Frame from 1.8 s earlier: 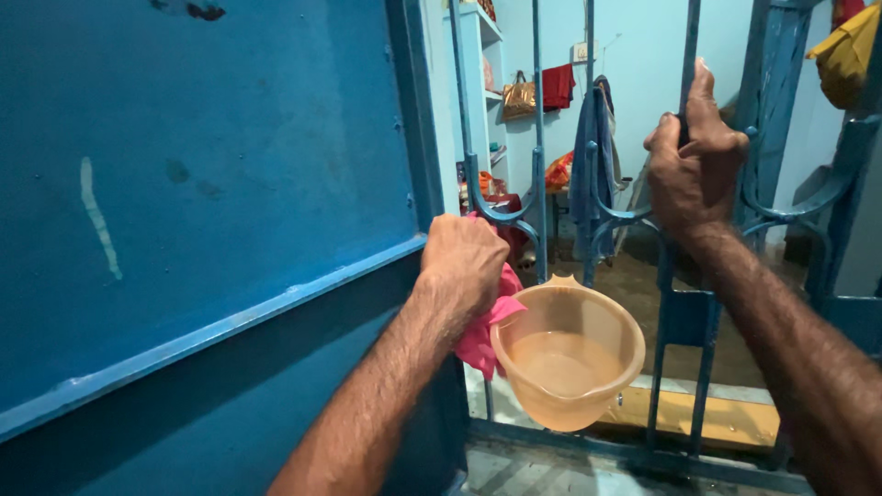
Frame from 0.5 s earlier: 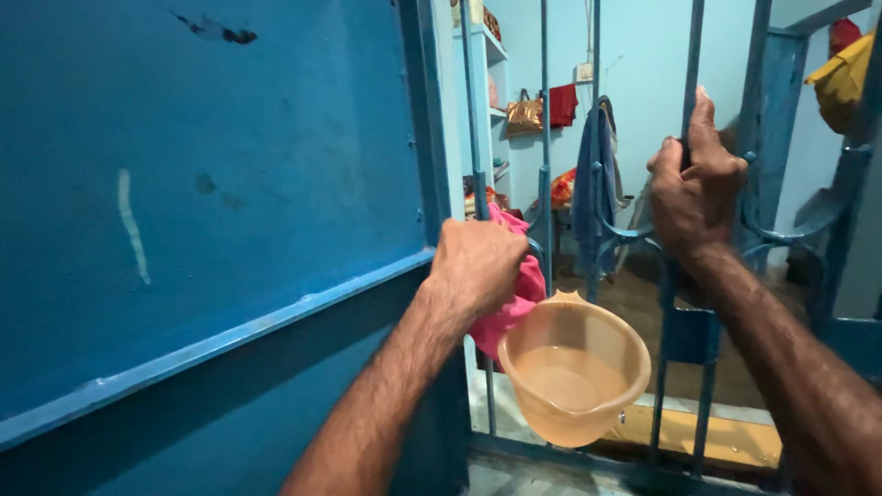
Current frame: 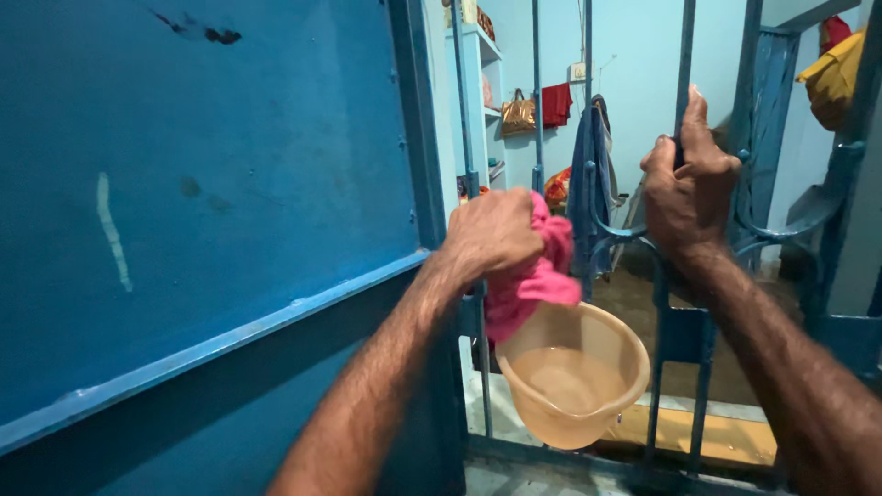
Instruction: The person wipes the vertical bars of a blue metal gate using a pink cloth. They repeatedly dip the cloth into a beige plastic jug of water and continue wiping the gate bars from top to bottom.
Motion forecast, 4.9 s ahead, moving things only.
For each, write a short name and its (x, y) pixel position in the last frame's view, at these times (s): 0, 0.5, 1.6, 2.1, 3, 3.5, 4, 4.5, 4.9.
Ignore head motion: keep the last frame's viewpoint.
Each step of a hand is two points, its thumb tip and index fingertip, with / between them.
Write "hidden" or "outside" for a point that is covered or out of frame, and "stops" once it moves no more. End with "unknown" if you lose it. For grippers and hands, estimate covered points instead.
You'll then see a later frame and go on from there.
pink cloth: (535, 267) (552, 117) (571, 117) (574, 111) (561, 155) (578, 69) (578, 109) (564, 172) (572, 64)
left hand: (524, 235)/(523, 230) (530, 103)/(496, 39) (535, 124)/(507, 103) (555, 122)/(526, 99) (540, 158)/(513, 125) (549, 43)/(529, 48) (542, 113)/(529, 112) (537, 165)/(517, 153) (542, 52)/(509, 35)

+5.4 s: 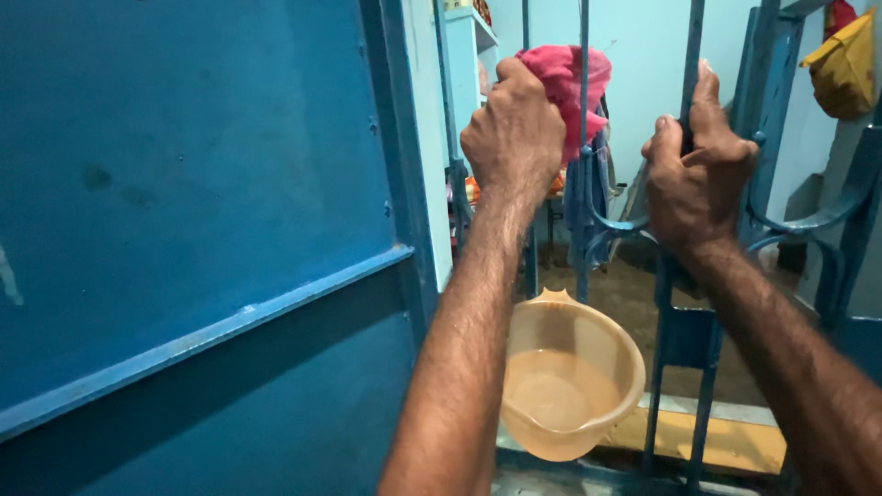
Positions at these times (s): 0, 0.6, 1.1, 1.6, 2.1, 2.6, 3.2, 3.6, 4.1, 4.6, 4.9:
pink cloth: (568, 90) (561, 157) (565, 163) (572, 27) (566, 68) (567, 153) (570, 102) (582, 8) (572, 36) (570, 117) (567, 156)
left hand: (528, 90)/(519, 94) (523, 159)/(511, 152) (532, 157)/(509, 145) (533, 13)/(504, 6) (529, 60)/(517, 67) (525, 149)/(515, 145) (532, 84)/(505, 76) outside (537, 31)/(518, 34) (529, 120)/(519, 121) (534, 158)/(518, 151)

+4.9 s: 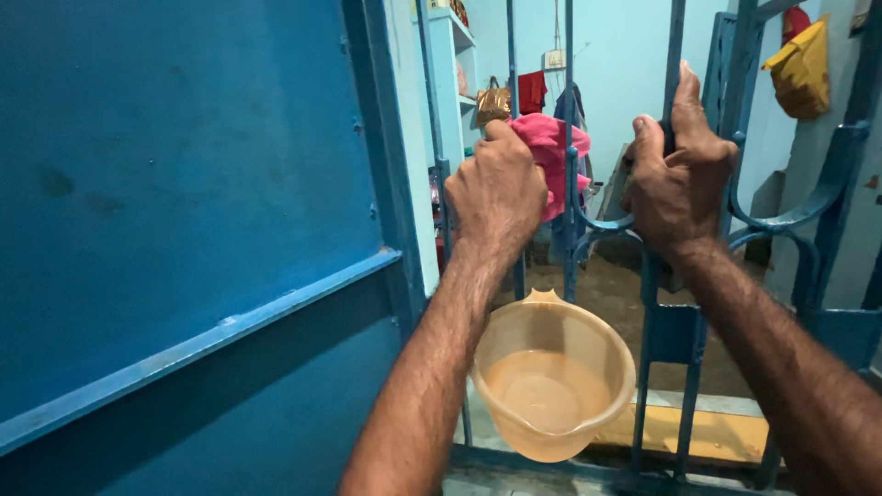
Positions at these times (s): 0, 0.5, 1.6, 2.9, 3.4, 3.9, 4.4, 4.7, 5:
pink cloth: (550, 154) (554, 76) (554, 111) (561, 9) (559, 39) (559, 142) (557, 135) (559, 69) (559, 27)
left hand: (517, 156)/(502, 150) (515, 48)/(492, 54) (515, 114)/(501, 113) outside (519, 34)/(502, 41) (520, 135)/(506, 135) (517, 122)/(495, 122) (513, 51)/(500, 59) (511, 8)/(494, 18)

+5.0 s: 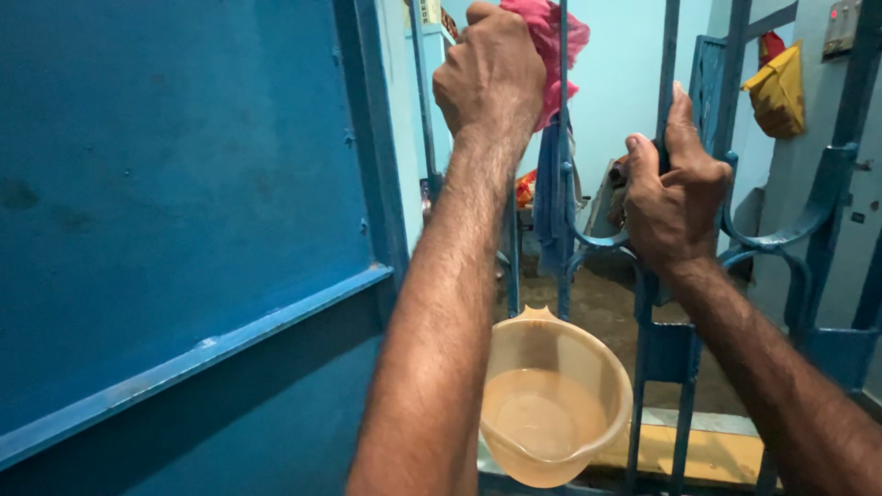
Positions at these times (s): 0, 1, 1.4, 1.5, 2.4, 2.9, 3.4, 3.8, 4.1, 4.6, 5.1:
pink cloth: (551, 48) (549, 166) (552, 80) (552, 57) (543, 173) (542, 103) (542, 75) (543, 163) (543, 177) (546, 128) (542, 71)
left hand: (503, 29)/(486, 38) (509, 159)/(489, 156) (505, 58)/(485, 72) (507, 37)/(483, 48) (503, 171)/(487, 163) (502, 86)/(476, 88) (507, 63)/(484, 59) (500, 159)/(490, 152) (500, 176)/(489, 168) (508, 119)/(481, 106) (501, 67)/(479, 57)

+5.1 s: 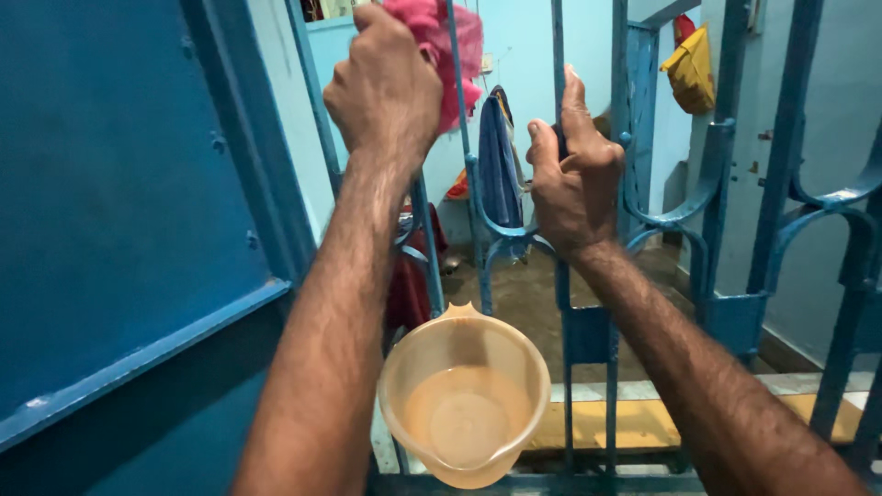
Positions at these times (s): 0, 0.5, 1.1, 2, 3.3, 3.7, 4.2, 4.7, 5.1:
pink cloth: (446, 52) (455, 143) (458, 159) (448, 74) (453, 196) (445, 38) (450, 47) (453, 138) (455, 181)
left hand: (402, 49)/(377, 40) (418, 149)/(396, 135) (426, 164)/(393, 136) (408, 73)/(388, 71) (441, 159)/(406, 170) outside/(385, 13) outside/(397, 29) (422, 102)/(405, 129) (432, 143)/(405, 163)

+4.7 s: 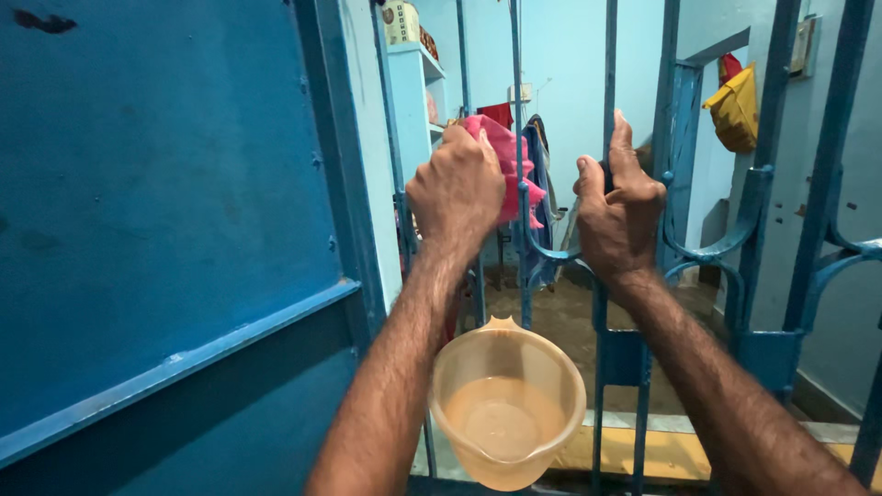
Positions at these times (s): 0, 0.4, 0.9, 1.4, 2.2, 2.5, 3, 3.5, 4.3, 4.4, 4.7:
pink cloth: (506, 165) (505, 202) (502, 60) (511, 74) (509, 208) (511, 201) (508, 100) (517, 63) (512, 199) stops
left hand: (481, 134)/(464, 156) (488, 169)/(462, 185) (469, 5)/(454, 36) (479, 29)/(462, 52) (492, 176)/(468, 192) (489, 166)/(466, 184) (479, 60)/(464, 73) (489, 23)/(460, 23) (494, 166)/(475, 185) stops

